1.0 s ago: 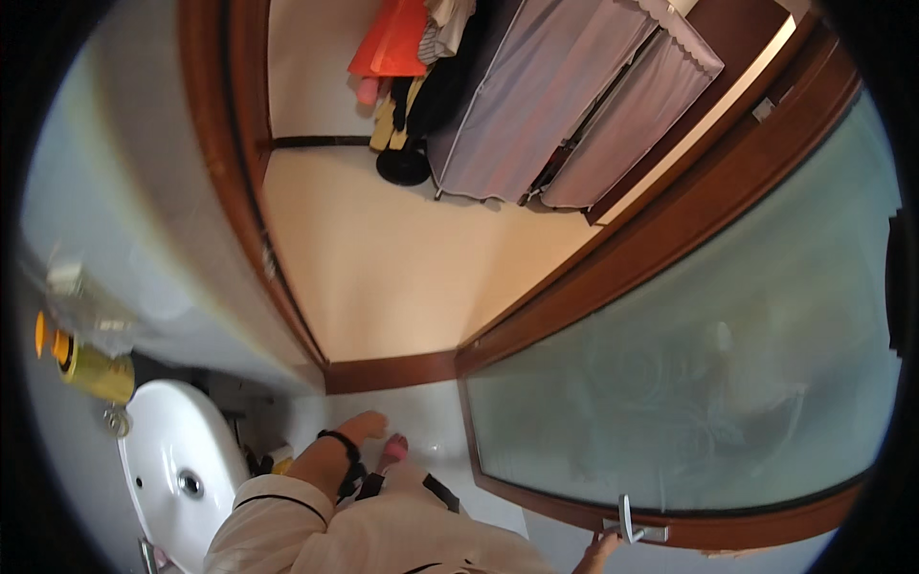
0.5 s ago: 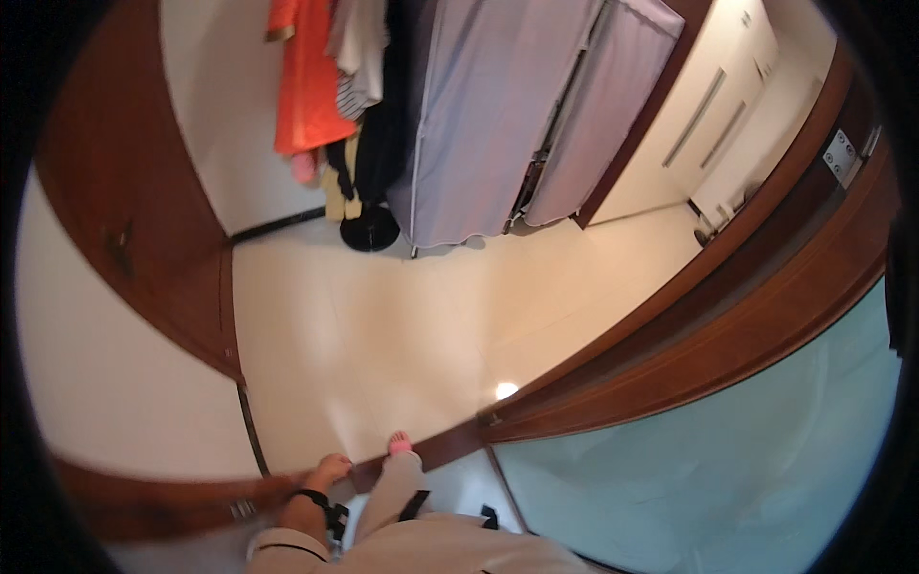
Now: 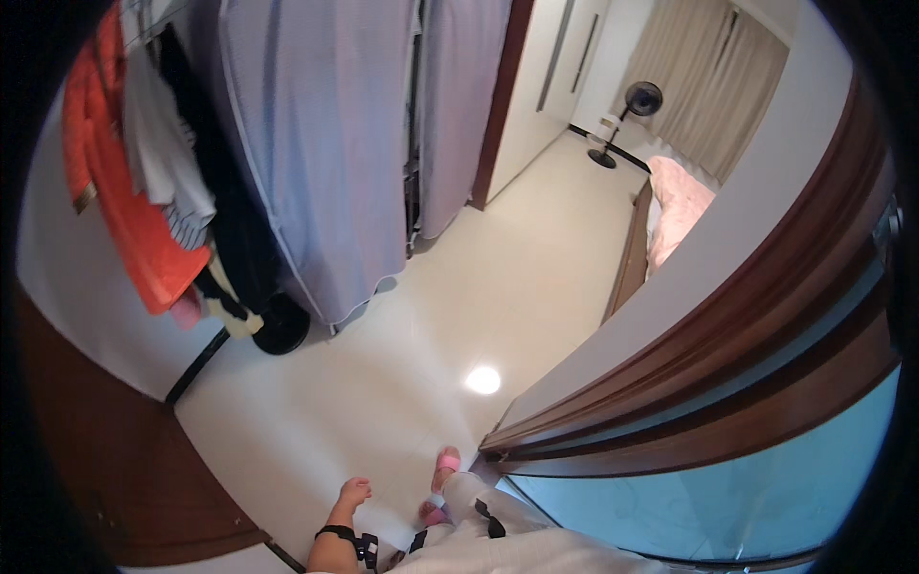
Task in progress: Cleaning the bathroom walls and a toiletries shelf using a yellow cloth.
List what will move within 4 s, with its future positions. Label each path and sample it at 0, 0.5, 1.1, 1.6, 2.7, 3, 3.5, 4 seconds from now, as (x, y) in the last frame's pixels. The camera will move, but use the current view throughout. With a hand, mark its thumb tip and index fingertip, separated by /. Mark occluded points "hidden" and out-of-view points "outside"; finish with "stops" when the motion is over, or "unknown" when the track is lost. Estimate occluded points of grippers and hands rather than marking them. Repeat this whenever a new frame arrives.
pink duvet: (678, 204) (678, 204) (678, 204) (678, 204) (697, 204) stops
left hand: (367, 484)/(368, 479) (360, 371)/(361, 368) (419, 302)/(420, 302) (406, 266)/(405, 268) (502, 173)/(499, 175) (542, 171)/(539, 172) (558, 163)/(552, 166) (604, 152)/(601, 151)
right hand: (600, 473)/(608, 467) (603, 488)/(611, 486) outside outside (656, 322)/(661, 342) (669, 317)/(666, 329) (704, 281)/(716, 289) (624, 164)/(622, 164)

